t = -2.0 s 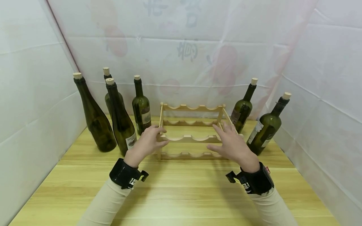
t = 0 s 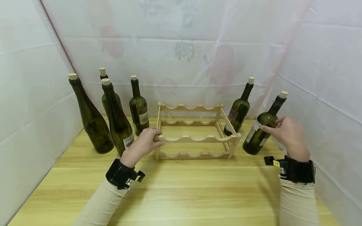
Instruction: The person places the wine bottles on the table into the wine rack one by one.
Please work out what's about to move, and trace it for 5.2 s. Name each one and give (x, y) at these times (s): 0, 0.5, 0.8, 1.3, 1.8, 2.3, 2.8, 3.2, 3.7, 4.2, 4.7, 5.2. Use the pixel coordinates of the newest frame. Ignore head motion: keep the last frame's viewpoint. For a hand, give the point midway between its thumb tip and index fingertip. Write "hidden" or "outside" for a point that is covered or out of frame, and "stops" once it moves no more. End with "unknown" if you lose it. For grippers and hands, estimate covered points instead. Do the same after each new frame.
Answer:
green wine bottle with white and blue label: (263, 129) (263, 128) (263, 128) (263, 128) (263, 129) (260, 133) (253, 137) (245, 142) (232, 145) (227, 151) (222, 157) (216, 159)
right hand: (274, 126) (268, 133) (268, 130) (268, 127) (271, 123) (266, 126) (256, 136) (247, 143) (233, 149) (229, 154) (226, 156) (216, 162)

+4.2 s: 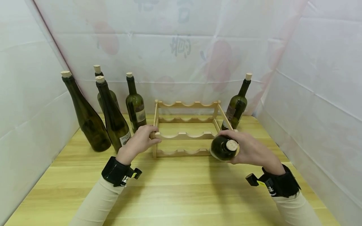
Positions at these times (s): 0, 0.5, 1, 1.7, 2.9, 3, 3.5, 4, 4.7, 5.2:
green wine bottle with white and blue label: (223, 148) (218, 155) (212, 157) (209, 155) (210, 153) (210, 153) (211, 153) (210, 153) (210, 148) (209, 147)
right hand: (225, 151) (222, 153) (213, 159) (210, 156) (215, 154) (217, 154) (211, 151) stops

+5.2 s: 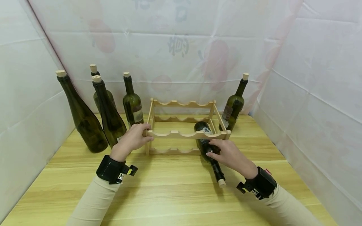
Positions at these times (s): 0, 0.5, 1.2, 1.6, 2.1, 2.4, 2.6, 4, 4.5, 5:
green wine bottle with white and blue label: (207, 146) (208, 146) (206, 142) (206, 141) (205, 135) stops
right hand: (210, 150) (218, 167) (220, 169) (219, 170) (213, 160) (212, 159) (211, 160) (211, 158) (213, 159) (228, 149)

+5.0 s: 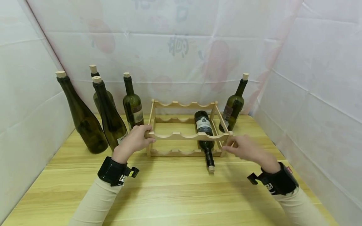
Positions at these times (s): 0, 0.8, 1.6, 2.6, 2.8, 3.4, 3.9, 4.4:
green wine bottle with brownish gray label: (233, 108) (233, 108) (233, 108) (235, 111) (237, 112) (247, 120) (248, 130) (236, 138)
right hand: (228, 150) (244, 111) (236, 107) (239, 109) (241, 109) (253, 117) (255, 129) (241, 140)

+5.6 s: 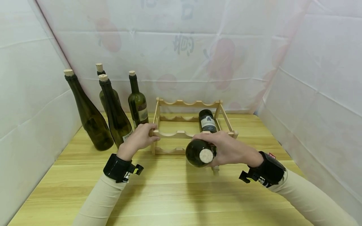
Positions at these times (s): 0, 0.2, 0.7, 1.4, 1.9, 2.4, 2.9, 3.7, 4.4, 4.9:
green wine bottle with brownish gray label: (199, 153) (197, 157) (194, 161) (190, 159) (190, 155) (191, 152) (191, 153) (191, 149) stops
right hand: (200, 156) (199, 158) (196, 162) (190, 158) (191, 152) (194, 151) (194, 153) (189, 150) (193, 149) (189, 158)

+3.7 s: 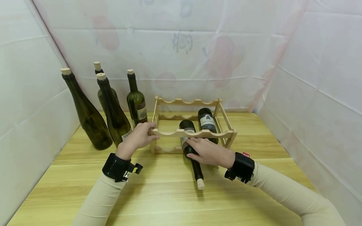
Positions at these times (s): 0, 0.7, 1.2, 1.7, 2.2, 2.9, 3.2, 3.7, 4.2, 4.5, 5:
green wine bottle with brownish gray label: (191, 148) (190, 146) (190, 145) (190, 145) (190, 141) (189, 135) stops
right hand: (189, 149) (192, 148) (188, 157) (192, 165) (190, 163) (187, 153) (188, 156) (188, 154) stops

